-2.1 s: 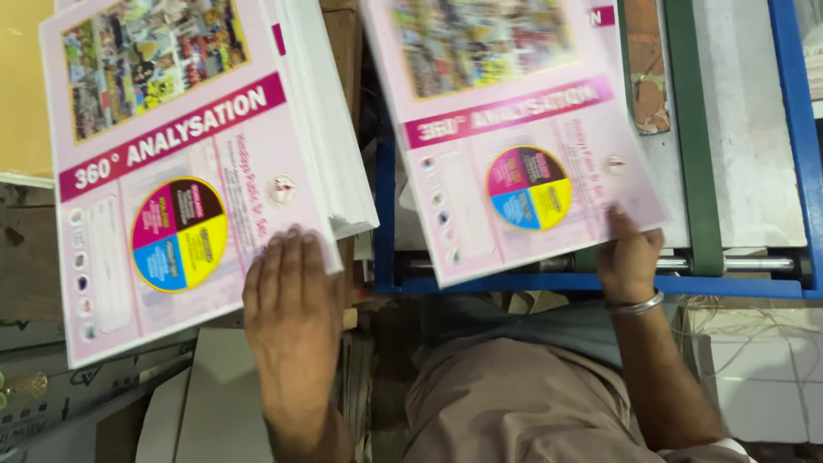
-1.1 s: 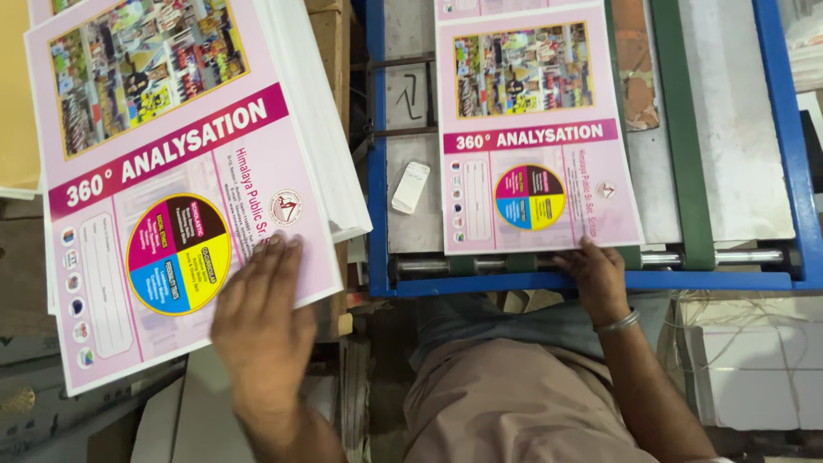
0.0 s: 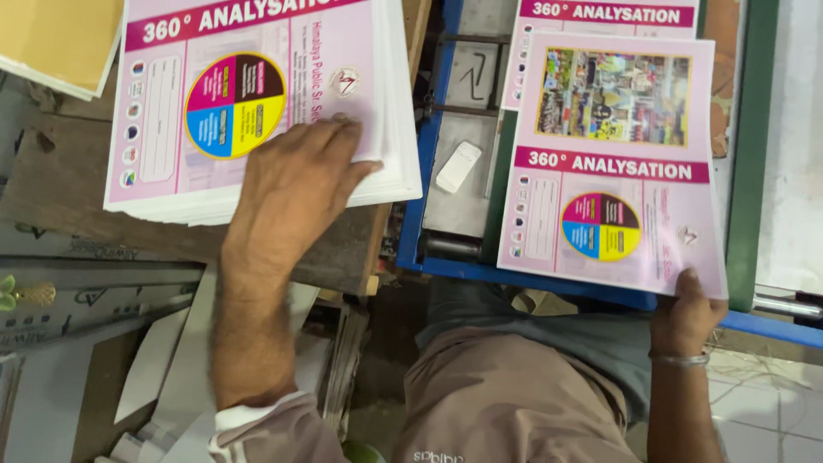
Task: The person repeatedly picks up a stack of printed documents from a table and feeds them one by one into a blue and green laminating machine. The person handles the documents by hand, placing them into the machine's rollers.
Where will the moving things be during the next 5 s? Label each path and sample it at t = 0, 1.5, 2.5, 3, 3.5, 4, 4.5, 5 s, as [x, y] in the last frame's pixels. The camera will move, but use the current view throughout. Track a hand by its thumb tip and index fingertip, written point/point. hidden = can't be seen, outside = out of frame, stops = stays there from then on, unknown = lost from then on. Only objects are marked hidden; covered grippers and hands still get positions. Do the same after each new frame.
pink printed sheet: [612, 165] [595, 56] [595, 56] [595, 56] hidden hidden hidden hidden
pink printed sheet: [251, 32] [259, 28] [573, 175] [576, 122] [598, 45] stops
pink printed sheet: hidden [352, 155] [352, 155] [254, 39] [354, 69] [570, 114] [568, 181] [577, 121]
pink printed sheet: hidden hidden hidden hidden [176, 46] [176, 46] [253, 24] [260, 35]
left hand: [371, 167]/[350, 127] [288, 207]/[294, 154] [330, 206]/[333, 186] [337, 234]/[337, 194] [458, 266]/[466, 212] [339, 190]/[336, 151] [324, 209]/[332, 173] [319, 228]/[329, 179]
right hand: [686, 269]/[697, 250] [556, 235]/[538, 215] [633, 285]/[645, 269] [623, 226]/[616, 220] [515, 265]/[492, 224] [647, 215]/[654, 202] [626, 291]/[636, 276] [604, 247]/[595, 238]

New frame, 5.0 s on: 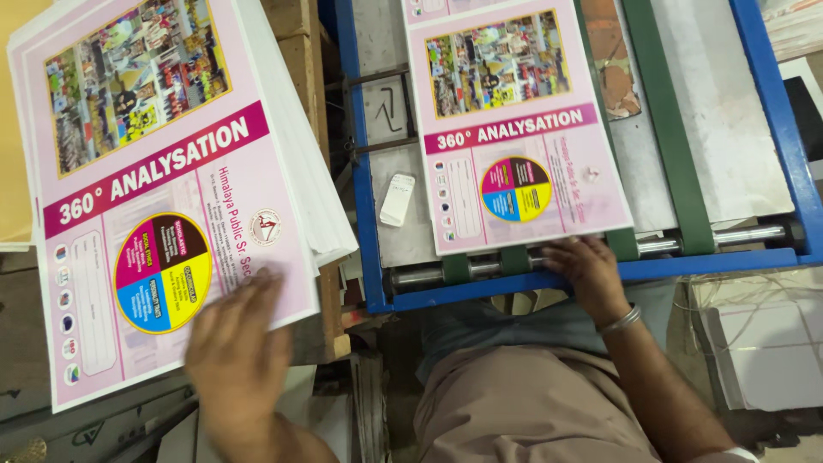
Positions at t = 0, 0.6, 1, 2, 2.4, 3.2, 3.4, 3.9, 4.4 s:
pink printed sheet: [512, 129] [515, 63] [515, 63] [515, 63] hidden hidden hidden hidden hidden
pink printed sheet: [157, 170] [318, 141] [523, 138] [513, 126] [483, 19] [483, 19] [483, 19] [483, 19] hidden
pink printed sheet: hidden [98, 183] [98, 183] [159, 155] [244, 167] [533, 151] [521, 196] [506, 137] [501, 82]
pink printed sheet: hidden hidden hidden hidden [72, 207] [72, 207] [159, 141] [157, 150] [192, 158]
left hand: [279, 323]/[273, 274] [463, 337]/[430, 284] [285, 275]/[275, 242] [280, 304]/[273, 264] [415, 304]/[410, 266] [278, 271]/[274, 240] [270, 273]/[276, 247] [280, 282]/[276, 252] [309, 298]/[301, 269]
right hand: [574, 240]/[563, 233] [496, 239]/[481, 216] [621, 217]/[627, 197] [583, 234]/[572, 228] [497, 291]/[465, 255] [624, 236]/[629, 219] [618, 282]/[622, 266] [592, 218]/[586, 210] [527, 251]/[505, 232]

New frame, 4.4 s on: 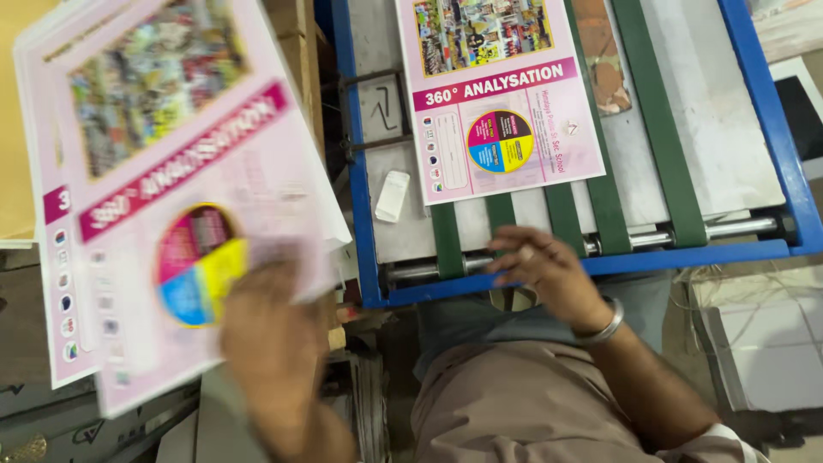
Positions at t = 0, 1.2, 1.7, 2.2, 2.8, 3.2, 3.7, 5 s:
pink printed sheet: [186, 165] [513, 186] [503, 118] [486, 65] [486, 65] [486, 65] hidden hidden
pink printed sheet: [58, 231] [150, 160] [148, 166] [186, 163] [484, 122] [516, 173] [509, 116] [472, 33]
pink printed sheet: hidden hidden hidden [51, 214] [51, 214] [146, 156] [158, 151] [524, 173]
left hand: [304, 301]/[296, 272] [272, 289]/[259, 264] [284, 296]/[267, 268] [331, 298]/[315, 257] [272, 277]/[248, 236] [263, 288]/[266, 259] [285, 302]/[272, 254] [275, 289]/[272, 256]
right hand: [524, 252]/[502, 233] [609, 276]/[607, 267] [586, 191]/[584, 185] [510, 252]/[485, 230] [597, 203]/[600, 187] [617, 258]/[618, 246] [586, 207]/[576, 207] [624, 257]/[625, 241]

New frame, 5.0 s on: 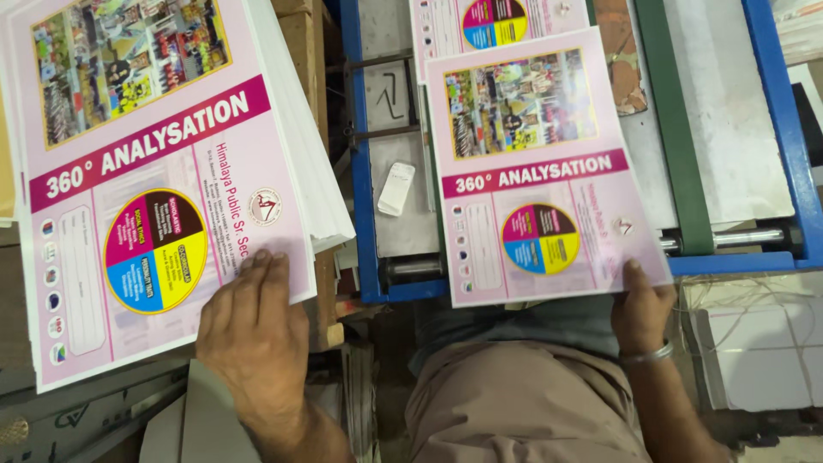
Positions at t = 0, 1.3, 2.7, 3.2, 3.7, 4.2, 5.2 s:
pink printed sheet: [535, 174] [546, 56] hidden hidden hidden hidden hidden
pink printed sheet: [149, 144] [350, 120] [514, 113] [502, 64] [502, 64] [502, 64] hidden
pink printed sheet: hidden [106, 155] [151, 145] [294, 167] [511, 132] [519, 178] [487, 45]
pink printed sheet: hidden hidden hidden [71, 167] [71, 167] [143, 133] [260, 164]
left hand: [278, 290]/[276, 256] [478, 345]/[447, 286] [275, 300]/[271, 249] [479, 320]/[474, 265] [291, 253]/[270, 220] [281, 275]/[267, 238] [446, 307]/[435, 252]
right hand: [631, 263]/[633, 247] [509, 249]/[504, 214] [576, 228]/[567, 225] [492, 287]/[465, 254] [616, 220]/[621, 200] [616, 269]/[621, 252] [492, 288]/[459, 248]

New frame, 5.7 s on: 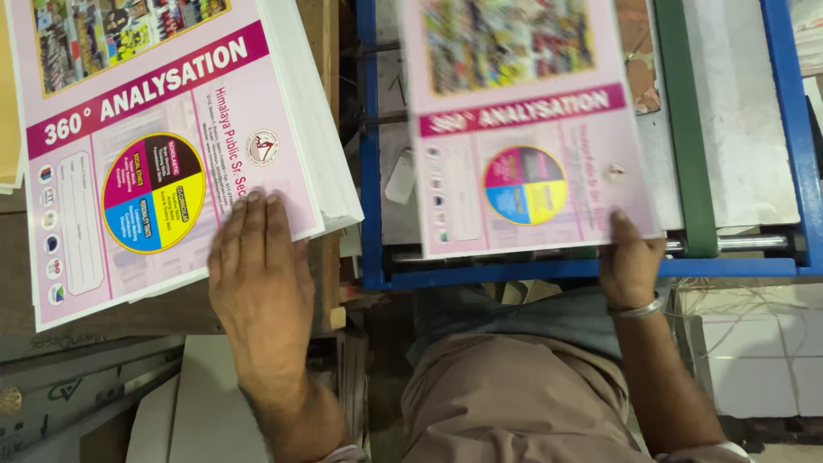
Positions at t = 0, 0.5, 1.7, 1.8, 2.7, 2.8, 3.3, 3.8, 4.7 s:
pink printed sheet: [521, 111] [540, 178] [577, 45] [577, 45] [577, 45] [577, 45] hidden hidden hidden
pink printed sheet: [148, 93] [185, 99] [384, 157] [448, 158] [555, 136] [554, 116] outside stops
pink printed sheet: hidden hidden [122, 139] [122, 139] [201, 100] [203, 97] [200, 100] [344, 83] [539, 148]
pink printed sheet: hidden hidden hidden hidden hidden hidden hidden [127, 132] [207, 112]
left hand: [299, 238]/[273, 193] [299, 244]/[302, 218] [501, 345]/[483, 287] [461, 342]/[445, 296] [313, 248]/[315, 221] [322, 251]/[316, 222] [314, 272]/[309, 229] [484, 289]/[465, 242] [327, 260]/[327, 231]
right hand: [616, 212]/[621, 193] [622, 276]/[627, 264] [530, 245]/[519, 222] [574, 228]/[567, 206] [620, 247]/[622, 238] [617, 226]/[620, 218] [583, 199]/[575, 195] [506, 206]/[490, 184] [617, 243]/[622, 231]

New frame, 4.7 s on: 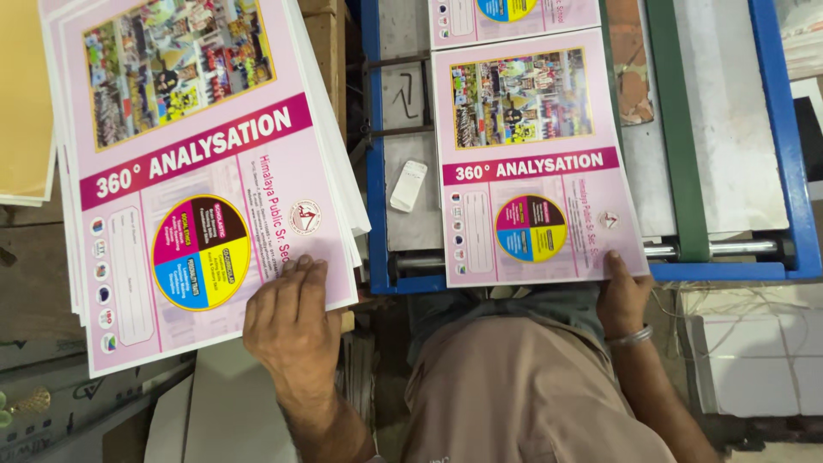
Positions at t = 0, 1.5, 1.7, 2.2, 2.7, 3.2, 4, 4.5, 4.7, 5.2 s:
pink printed sheet: [530, 166] [513, 8] [513, 8] [513, 8] hidden hidden hidden hidden hidden hidden
pink printed sheet: [195, 152] [543, 137] [534, 172] [524, 138] [514, 82] [514, 82] [514, 82] hidden hidden hidden
pink printed sheet: hidden [185, 138] [193, 140] [197, 147] [220, 139] [468, 104] [532, 157] [524, 90] stops
pink printed sheet: hidden hidden hidden hidden [91, 228] [91, 228] [195, 146] [173, 142] [248, 147] [460, 108]
left hand: [321, 289]/[319, 261] [335, 268]/[317, 235] [335, 277]/[318, 245] [332, 289]/[319, 251] [333, 286]/[329, 242] [361, 279]/[335, 240] [326, 284]/[316, 248] [245, 293]/[228, 253] [378, 288]/[372, 244] [357, 279]/[331, 236]
right hand: [611, 253]/[615, 241] [624, 222]/[627, 206] [619, 264]/[622, 249] [604, 221]/[602, 216] [524, 246]/[503, 227] [585, 198]/[586, 182] [608, 250]/[611, 238] [557, 237]/[545, 227] [515, 252]/[493, 230] [585, 197]/[586, 181]

